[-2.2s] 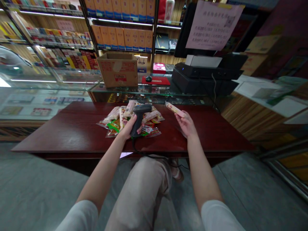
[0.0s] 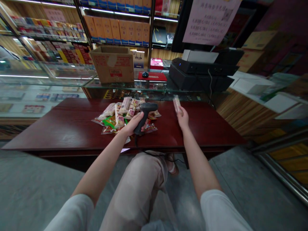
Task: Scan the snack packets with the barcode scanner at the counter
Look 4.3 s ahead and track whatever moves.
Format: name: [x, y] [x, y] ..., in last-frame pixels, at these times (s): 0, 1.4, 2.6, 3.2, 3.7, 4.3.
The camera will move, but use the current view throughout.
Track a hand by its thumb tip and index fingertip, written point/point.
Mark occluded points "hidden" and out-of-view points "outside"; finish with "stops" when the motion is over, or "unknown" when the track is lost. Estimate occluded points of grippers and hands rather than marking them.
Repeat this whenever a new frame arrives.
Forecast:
black handheld barcode scanner: [145, 112] [156, 104] hidden [137, 99] [151, 102] [152, 102]
pink and white nougat bar: [177, 105] [193, 109] stops
pink and white nougat bar: hidden [174, 102] [185, 107] [189, 109] stops
pink and white nougat bar: hidden hidden [153, 115] [155, 115] [174, 106] [172, 105]
left hand: [145, 112]/[147, 118] [155, 104]/[156, 111] unknown
right hand: [177, 111]/[178, 107] [178, 108]/[176, 106] [185, 114]/[186, 109] [156, 113]/[157, 110] [177, 105]/[183, 106] [175, 106]/[182, 106]

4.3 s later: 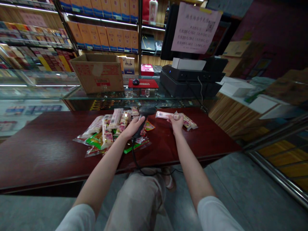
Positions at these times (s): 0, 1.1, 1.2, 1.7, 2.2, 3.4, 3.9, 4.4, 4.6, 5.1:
black handheld barcode scanner: [144, 116] [125, 107] [123, 106] [138, 118] [140, 118] [122, 114] [123, 111] [124, 111] [125, 112] [130, 114]
pink and white nougat bar: [166, 116] [177, 114] stops
pink and white nougat bar: hidden [143, 120] [144, 120] [158, 113] [160, 113] [175, 114] [183, 114] stops
pink and white nougat bar: hidden [137, 111] [137, 111] [137, 111] [137, 111] [137, 111] [143, 109] [156, 104] [161, 102] [155, 107]
right hand: [169, 115]/[176, 114] [141, 122]/[143, 120] [144, 123]/[146, 121] [160, 120]/[161, 114] [163, 114]/[161, 110] [178, 115]/[177, 114] [150, 114]/[150, 110] [165, 112]/[166, 108] [168, 110]/[168, 111] [165, 111]/[162, 117]

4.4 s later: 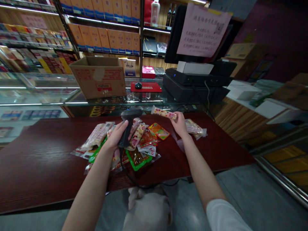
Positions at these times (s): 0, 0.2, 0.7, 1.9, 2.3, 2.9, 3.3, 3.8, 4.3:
black handheld barcode scanner: [128, 122] [129, 122] [135, 125] [129, 124] [128, 125] [129, 124] [132, 124] stops
pink and white nougat bar: [164, 114] [170, 112] [164, 118] [182, 122] [179, 122] stops
small orange snack packet: [159, 132] [159, 132] [159, 132] [159, 132] [158, 129] [170, 130] [167, 127] [171, 120] [169, 127]
left hand: [130, 121]/[131, 129] [131, 122]/[131, 130] [137, 126]/[136, 137] [133, 123]/[131, 128] [133, 123]/[131, 128] [134, 124]/[131, 129] [135, 127]/[132, 131] [136, 127]/[134, 131] [137, 128]/[133, 133]
right hand: [171, 119]/[172, 114] [174, 117]/[174, 118] [171, 118]/[168, 125] [180, 126]/[187, 120] [162, 136]/[163, 130] [176, 130]/[171, 127] [175, 129]/[172, 129] [175, 124]/[176, 122] [177, 129]/[173, 130]

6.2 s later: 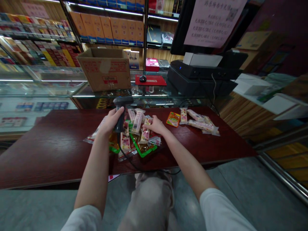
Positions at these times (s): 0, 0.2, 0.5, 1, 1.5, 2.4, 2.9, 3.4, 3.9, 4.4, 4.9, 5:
black handheld barcode scanner: [121, 108] [123, 107] [144, 110] [152, 114] [156, 116] [136, 121] [139, 125] [146, 125] [149, 125] [157, 130] [137, 123] [128, 121]
pink and white nougat bar: [146, 130] [158, 118] [178, 111] [178, 113] [177, 114] [196, 136] stops
red and clear snack packet: [154, 129] [154, 129] [154, 129] [154, 129] [154, 129] [154, 129] [156, 130] [158, 131] [176, 119] [187, 121] [193, 119] [196, 120]
left hand: [125, 108]/[124, 114] [126, 106]/[127, 112] [150, 103]/[150, 109] [156, 113]/[157, 118] [160, 117]/[155, 122] [143, 120]/[138, 123] [145, 126]/[141, 127] [153, 130]/[148, 129] [155, 129]/[150, 129] [163, 130]/[156, 138] [143, 122]/[138, 126] [135, 120]/[130, 125]
right hand: [143, 126]/[150, 119] [157, 114]/[163, 108] [181, 106]/[180, 105] [183, 108]/[180, 106] [182, 107]/[180, 106] [166, 125]/[170, 119] unknown

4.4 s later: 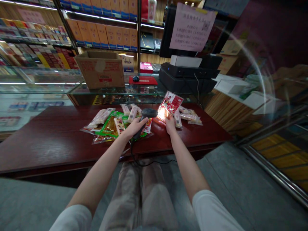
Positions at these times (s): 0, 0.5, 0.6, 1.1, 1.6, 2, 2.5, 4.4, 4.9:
black handheld barcode scanner: [146, 117] [128, 111] [121, 110] [124, 107] [129, 107] [145, 114] [130, 112] hidden [125, 110]
red and clear snack packet: [169, 107] [174, 105] [177, 107] [171, 115] stops
small orange snack packet: [144, 119] [144, 119] [144, 119] [146, 117] [160, 108] [162, 109] [175, 106] [179, 110] [179, 110]
white and red snack packet: hidden [143, 122] [143, 122] [143, 122] [143, 122] [143, 122] [143, 122] [141, 103] [151, 106]
left hand: [150, 117]/[145, 125] [133, 110]/[129, 115] [126, 109]/[123, 114] [128, 104]/[126, 109] [134, 104]/[132, 109] [147, 112]/[145, 120] [135, 111]/[132, 117] unknown
right hand: [163, 116]/[164, 112] [175, 111]/[182, 106] [182, 112]/[188, 108] [148, 120]/[153, 118] [161, 111]/[163, 108] [164, 110]/[166, 106] [178, 107]/[180, 104] [157, 105]/[159, 104] [166, 113]/[163, 112]

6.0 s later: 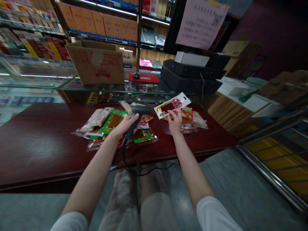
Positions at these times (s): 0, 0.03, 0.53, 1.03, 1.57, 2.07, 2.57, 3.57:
black handheld barcode scanner: [137, 116] [136, 115] [124, 105] [122, 106] [132, 110] [139, 115] [120, 107] [120, 108]
white and red snack packet: [172, 106] [174, 106] [183, 110] [185, 107] stops
small orange snack packet: [147, 118] [147, 118] [147, 118] [148, 115] [168, 107] [164, 108] [173, 112] [167, 113]
left hand: [142, 114]/[138, 123] [140, 113]/[138, 122] [128, 101]/[128, 108] [126, 102]/[126, 110] [133, 109]/[131, 118] [143, 113]/[139, 121] [123, 103]/[124, 110] [124, 104]/[124, 110]
right hand: [170, 114]/[167, 111] [171, 114]/[168, 110] [172, 115]/[169, 111] [150, 118]/[153, 115] [170, 111]/[173, 112] [167, 111]/[169, 111] [180, 111]/[177, 106] [143, 124]/[146, 122]

